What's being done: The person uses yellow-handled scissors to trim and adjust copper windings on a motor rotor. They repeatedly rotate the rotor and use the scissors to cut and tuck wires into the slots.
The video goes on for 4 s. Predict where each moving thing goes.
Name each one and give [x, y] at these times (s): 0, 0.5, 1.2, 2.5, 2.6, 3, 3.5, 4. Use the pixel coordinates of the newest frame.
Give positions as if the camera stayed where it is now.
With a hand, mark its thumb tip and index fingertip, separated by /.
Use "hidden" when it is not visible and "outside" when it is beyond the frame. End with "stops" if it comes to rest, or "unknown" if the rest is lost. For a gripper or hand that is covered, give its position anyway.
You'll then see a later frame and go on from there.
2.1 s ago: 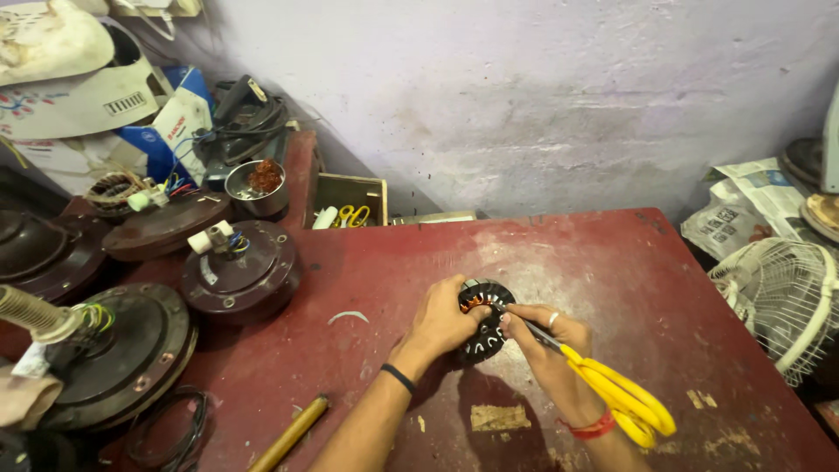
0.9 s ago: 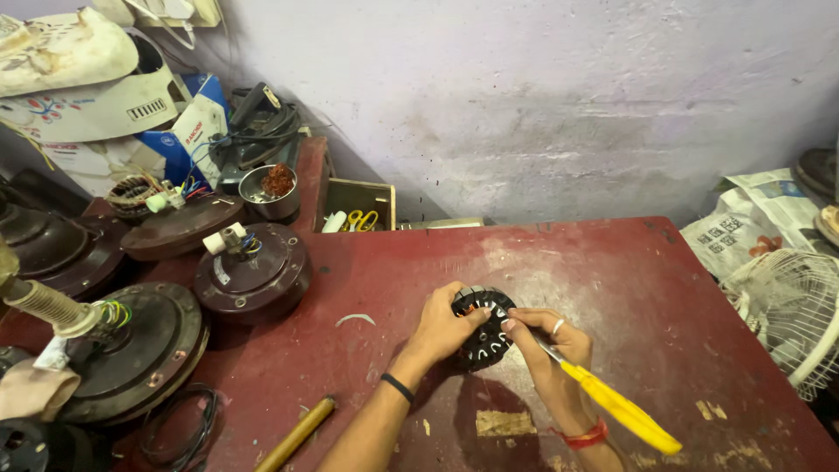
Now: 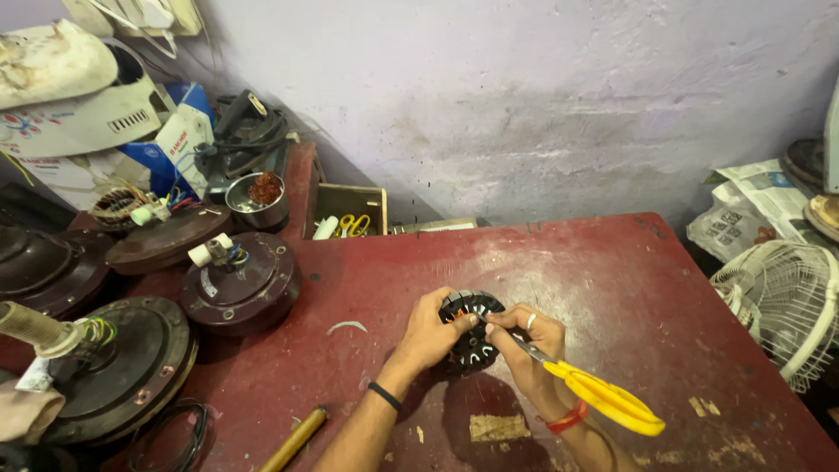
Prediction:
yellow-handled scissors: [574, 378] [545, 382] [558, 395] [540, 397] [551, 400] [591, 362] [567, 349] [547, 357]
left hand: [474, 318]/[464, 311] [468, 317]/[462, 305] [461, 314]/[455, 310] [457, 314]/[451, 314] [464, 313]/[455, 309] [480, 309]/[460, 294] [473, 311]/[456, 301] [472, 312]/[457, 301]
right hand: [493, 328]/[490, 324] [481, 326]/[478, 318] [487, 337]/[484, 326] [475, 340]/[472, 329] [483, 335]/[483, 322] [510, 321]/[506, 310] [487, 316]/[485, 305] [483, 312]/[486, 309]

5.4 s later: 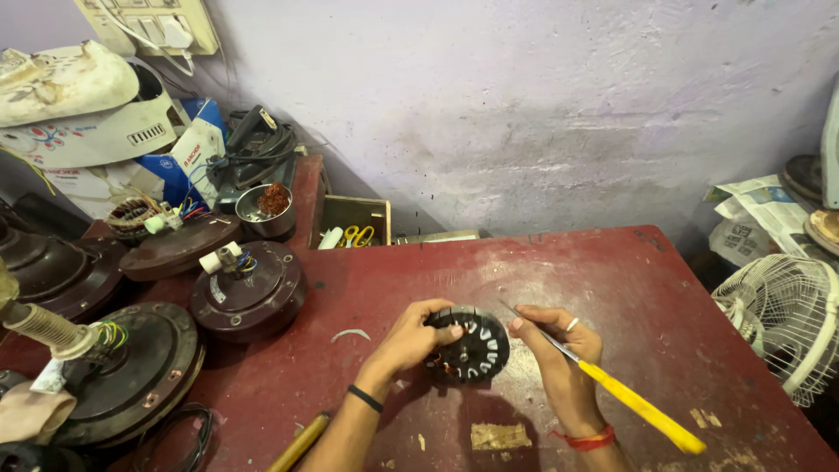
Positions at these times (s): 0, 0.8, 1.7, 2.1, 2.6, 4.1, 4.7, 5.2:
yellow-handled scissors: [606, 380] [552, 418] [538, 365] [520, 365] [536, 346] [568, 381] [557, 362] [553, 368]
black motor rotor with copper windings: [468, 346] [454, 354] [430, 346] [427, 346] [431, 347] stops
left hand: [459, 333]/[460, 319] [470, 318]/[474, 303] [426, 301]/[445, 299] [428, 302]/[446, 302] [429, 302]/[446, 303] [447, 308]/[463, 309] [439, 304]/[457, 306] [441, 304]/[458, 307]
right hand: [517, 327]/[519, 313] [484, 361]/[482, 345] [463, 341]/[459, 331] [450, 341]/[446, 331] [461, 333]/[457, 331] [469, 342]/[467, 330] [463, 337]/[460, 328] [460, 338]/[455, 330]

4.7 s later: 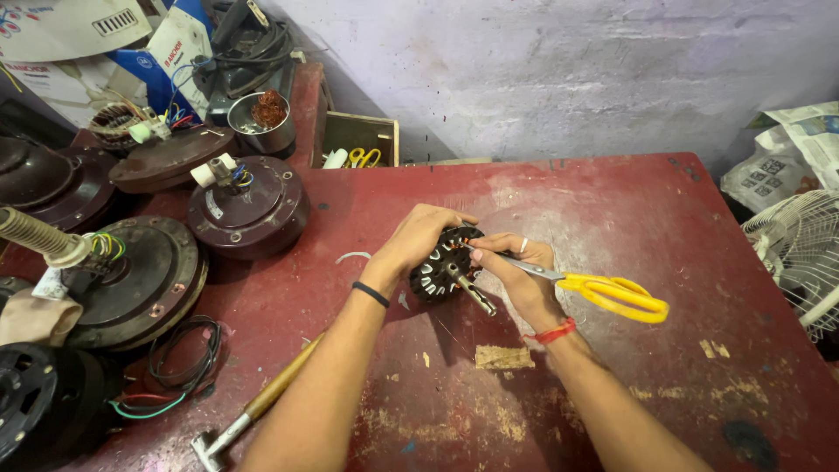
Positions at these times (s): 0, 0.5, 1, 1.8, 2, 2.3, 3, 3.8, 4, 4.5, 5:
yellow-handled scissors: [577, 283] [573, 288] [546, 244] [557, 205] [543, 301] [616, 261] [556, 242] [631, 251] [612, 234] [559, 177] [497, 163]
black motor rotor with copper windings: [446, 265] [445, 266] [447, 268] [447, 265] [443, 265] [439, 269] [493, 262] [488, 255] stops
left hand: [454, 220]/[473, 224] [456, 220]/[474, 225] [461, 223]/[480, 226] [460, 223]/[476, 228] [451, 220]/[468, 225] [434, 225]/[458, 219] [478, 244]/[486, 216] [482, 244]/[478, 217] [486, 236]/[480, 211] [486, 240]/[484, 216] [486, 246]/[486, 223]
right hand: [478, 255]/[476, 246] [475, 256]/[470, 248] [469, 243]/[468, 244] [472, 240]/[470, 239] [462, 263]/[459, 252] [519, 228]/[511, 232] [561, 279]/[561, 290] [537, 249]/[543, 239] [525, 236]/[527, 230] [500, 217]/[508, 211] [485, 215]/[491, 210]

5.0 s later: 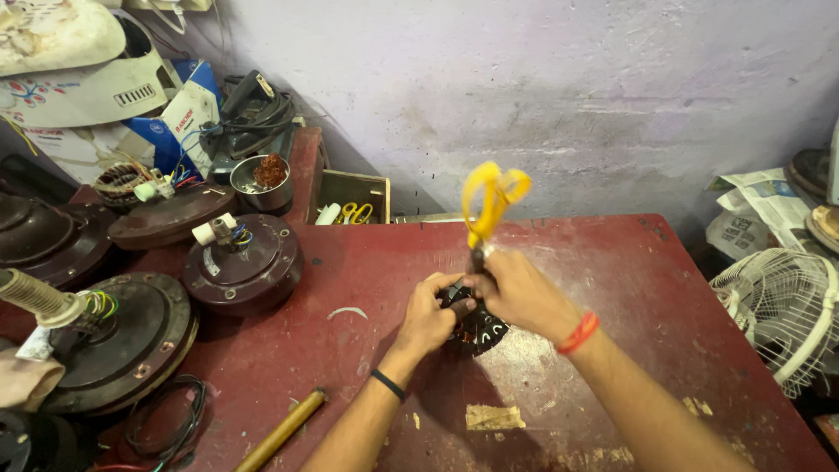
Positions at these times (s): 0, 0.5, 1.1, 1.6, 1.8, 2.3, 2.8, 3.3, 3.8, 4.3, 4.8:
yellow-handled scissors: [481, 229] [521, 362] [600, 301] [575, 286] [574, 286] [571, 291] [557, 288] [560, 275] [545, 345] [529, 357] [514, 350]
left hand: [474, 305]/[473, 283] [465, 287]/[465, 278] [474, 288]/[468, 280] [474, 294]/[471, 283] [473, 293]/[471, 282] [474, 293]/[471, 283] [471, 293]/[468, 283] [468, 292]/[464, 282] [468, 295]/[465, 283] [461, 302]/[459, 287] [460, 300]/[459, 284]
right hand: [471, 277]/[477, 272] [474, 320]/[478, 314] [519, 283]/[510, 278] [499, 288]/[500, 284] [498, 287]/[498, 283] [495, 288]/[495, 283] [488, 286]/[490, 284] [489, 283]/[488, 280] [487, 306]/[485, 295] [480, 316]/[480, 310] [472, 310]/[472, 304]

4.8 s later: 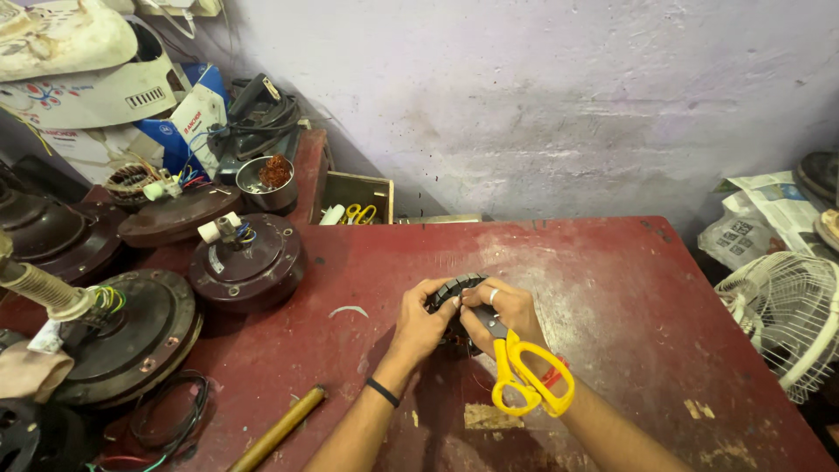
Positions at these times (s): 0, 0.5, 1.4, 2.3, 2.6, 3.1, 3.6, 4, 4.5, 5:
yellow-handled scissors: [509, 350] [526, 328] [559, 261] [544, 359] [539, 355] [549, 336] [555, 353] [560, 355] [547, 346] [557, 339]
black motor rotor with copper windings: [458, 312] [464, 300] [467, 311] [464, 312] [461, 312] [462, 314] [462, 317] [456, 310] [445, 297] [445, 290]
left hand: [458, 300]/[458, 284] [462, 298]/[452, 275] [464, 303]/[459, 290] [465, 304]/[461, 291] [463, 302]/[461, 291] [464, 303]/[461, 293] [448, 295]/[441, 288] [430, 284]/[434, 287] [426, 280]/[434, 271] [422, 276]/[434, 262]
right hand: [469, 310]/[469, 304] [474, 286]/[473, 277] [498, 276]/[498, 285] [487, 310]/[488, 308] [480, 308]/[482, 304] [485, 300]/[482, 300] [540, 294]/[544, 289] [540, 308]/[539, 305] [526, 302]/[527, 299] [529, 295]/[534, 290]

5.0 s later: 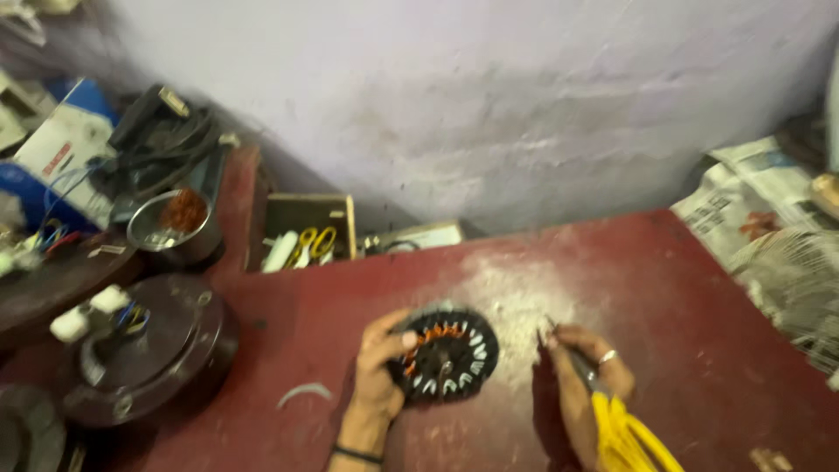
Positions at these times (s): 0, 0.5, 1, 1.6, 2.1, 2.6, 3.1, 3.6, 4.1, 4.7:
yellow-handled scissors: [608, 414] [573, 368] [576, 293] [586, 267] [550, 213] [527, 214] [589, 346] [559, 417] [551, 405] [532, 414]
black motor rotor with copper windings: [444, 357] [459, 358] [463, 339] [464, 339] [463, 341] [458, 343] [458, 338] [454, 339] stops
left hand: [410, 341]/[425, 317] [423, 338]/[433, 331] [452, 329]/[461, 309] [450, 328]/[461, 309] [448, 328]/[455, 304] [451, 326]/[457, 308] [456, 322]/[445, 310] [445, 320]/[450, 303] stops
right hand: [558, 349]/[564, 342] [506, 284]/[508, 277] [490, 327]/[488, 320] [494, 303]/[488, 299] [475, 285]/[476, 269] [462, 288]/[470, 292] [479, 322]/[483, 318] [506, 326]/[496, 325] [474, 316]/[488, 321] [458, 332]/[469, 336]

